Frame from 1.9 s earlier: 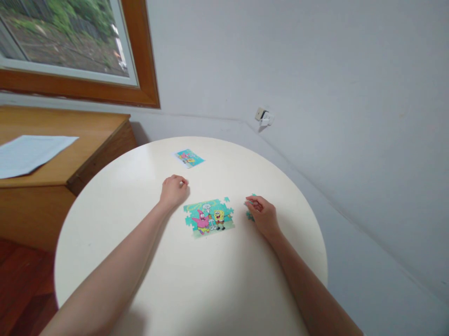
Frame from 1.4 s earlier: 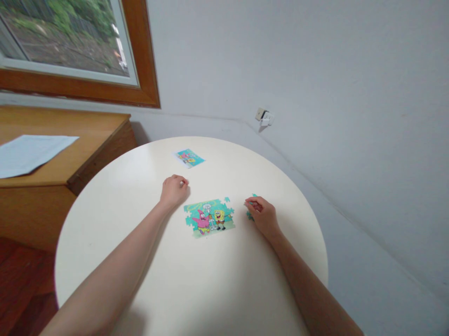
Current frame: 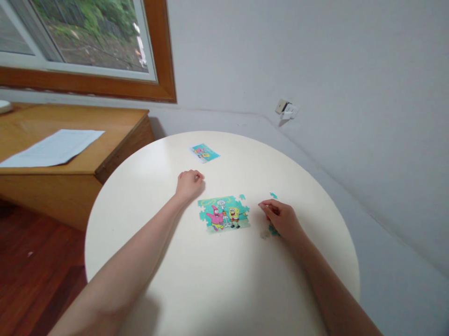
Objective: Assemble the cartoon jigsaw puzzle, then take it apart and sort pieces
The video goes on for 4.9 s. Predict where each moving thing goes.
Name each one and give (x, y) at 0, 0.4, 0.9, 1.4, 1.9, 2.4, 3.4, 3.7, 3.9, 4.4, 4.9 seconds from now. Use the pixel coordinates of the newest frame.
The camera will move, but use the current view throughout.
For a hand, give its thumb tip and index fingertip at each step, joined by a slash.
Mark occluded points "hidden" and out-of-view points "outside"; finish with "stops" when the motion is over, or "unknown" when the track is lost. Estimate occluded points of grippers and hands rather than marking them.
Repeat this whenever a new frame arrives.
turquoise jigsaw piece with cardboard back: (264, 235) (264, 235) (263, 235) (262, 213) (259, 209) stops
right hand: (258, 204)/(258, 209) (263, 199)/(263, 204) (261, 235)/(262, 229) (258, 209)/(265, 214) (263, 203)/(264, 208) (258, 210)/(260, 211) (258, 212)/(258, 211) (258, 211)/(257, 213) (258, 211)/(256, 212) (255, 211)/(254, 212) (256, 210)/(255, 209)

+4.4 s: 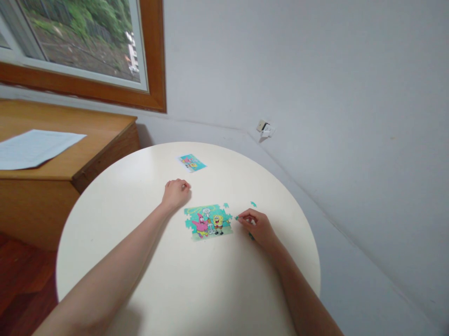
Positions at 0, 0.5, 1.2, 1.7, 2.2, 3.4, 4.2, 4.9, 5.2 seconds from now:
turquoise jigsaw piece with cardboard back: (238, 218) (239, 219) (242, 217) (242, 216) (244, 213) (240, 212) (225, 220) (224, 218) (218, 220)
left hand: (185, 189)/(190, 189) (185, 188)/(190, 189) (185, 189)/(190, 189) (185, 189)/(190, 189) (185, 189)/(190, 189) (186, 190)/(190, 190) (183, 191)/(188, 190) (172, 212)/(176, 212) (174, 212)/(177, 212)
right hand: (238, 218)/(238, 220) (238, 217)/(238, 216) (238, 218)/(237, 213) (238, 217)/(241, 218) (240, 213)/(238, 216) (239, 213)/(236, 208) (224, 222)/(220, 221) (226, 221)/(221, 220) (220, 223)/(214, 221)

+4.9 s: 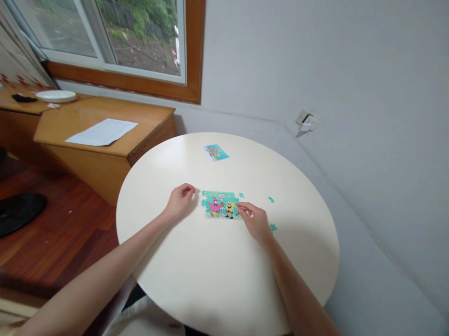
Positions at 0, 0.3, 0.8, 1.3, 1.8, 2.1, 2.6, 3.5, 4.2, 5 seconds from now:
turquoise jigsaw piece with cardboard back: (237, 205) (231, 205) (208, 207) (204, 199) (205, 198) (205, 197) (201, 198) (202, 199) (203, 198) (200, 195)
left hand: (192, 191)/(196, 192) (194, 191)/(196, 192) (196, 195)/(198, 197) (198, 196)/(201, 198) (204, 203)/(205, 201) (203, 201)/(206, 200) (201, 201)/(205, 201) (201, 203)/(205, 203) (201, 202)/(206, 201) (198, 196)/(201, 196)
right hand: (238, 208)/(234, 206) (232, 208)/(227, 205) (207, 211)/(203, 209) (204, 205)/(201, 202) (203, 204)/(203, 202) (205, 202)/(204, 201) (220, 202)/(217, 200) (228, 206)/(224, 205) stops

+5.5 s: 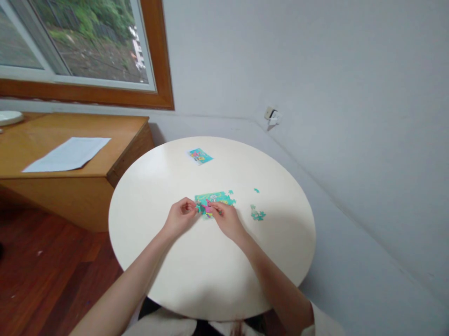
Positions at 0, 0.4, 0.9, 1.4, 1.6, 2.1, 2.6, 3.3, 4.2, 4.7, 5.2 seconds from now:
turquoise jigsaw piece with cardboard back: (199, 207) (209, 212) (237, 204) stops
left hand: (198, 208)/(195, 209) (209, 211)/(205, 214) (210, 220)/(215, 210) (207, 219)/(214, 212) (207, 219)/(214, 213) (207, 219)/(215, 213) (207, 219)/(214, 213) (202, 217)/(209, 210) (202, 216)/(208, 211) stops
right hand: (210, 207)/(205, 209) (211, 214)/(210, 221) (239, 204)/(239, 212) (238, 206)/(237, 212) (238, 206)/(238, 213) (238, 207)/(238, 213) (237, 207)/(241, 212) (263, 211)/(261, 214) (262, 216)/(261, 214) (264, 216)/(263, 214) (265, 210)/(260, 207)

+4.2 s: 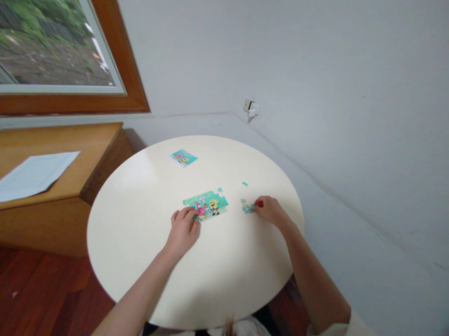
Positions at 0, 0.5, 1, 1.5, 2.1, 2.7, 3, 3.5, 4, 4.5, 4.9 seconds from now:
right hand: (254, 208)/(253, 207) (255, 208)/(254, 206) (256, 202)/(251, 200) (244, 185)/(245, 183) (247, 190)/(246, 185) (255, 206)/(251, 205) (250, 206)/(247, 202) (249, 205)/(251, 207) (263, 196)/(262, 200) (253, 203)/(252, 203) (246, 214)/(241, 208)

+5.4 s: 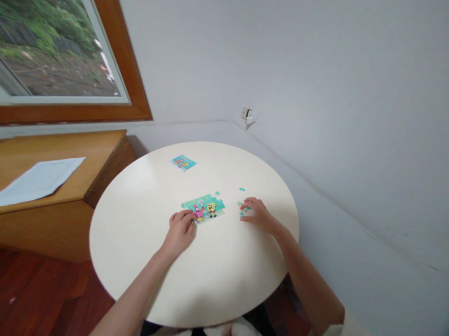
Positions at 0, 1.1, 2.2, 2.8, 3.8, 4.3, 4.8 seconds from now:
pale green jigsaw piece: (240, 203) (240, 203) (239, 203) (228, 205) (226, 209) stops
right hand: (241, 218)/(239, 210) (247, 211)/(244, 208) (240, 205)/(236, 203) (229, 206)/(225, 206) (226, 208)/(225, 209) stops

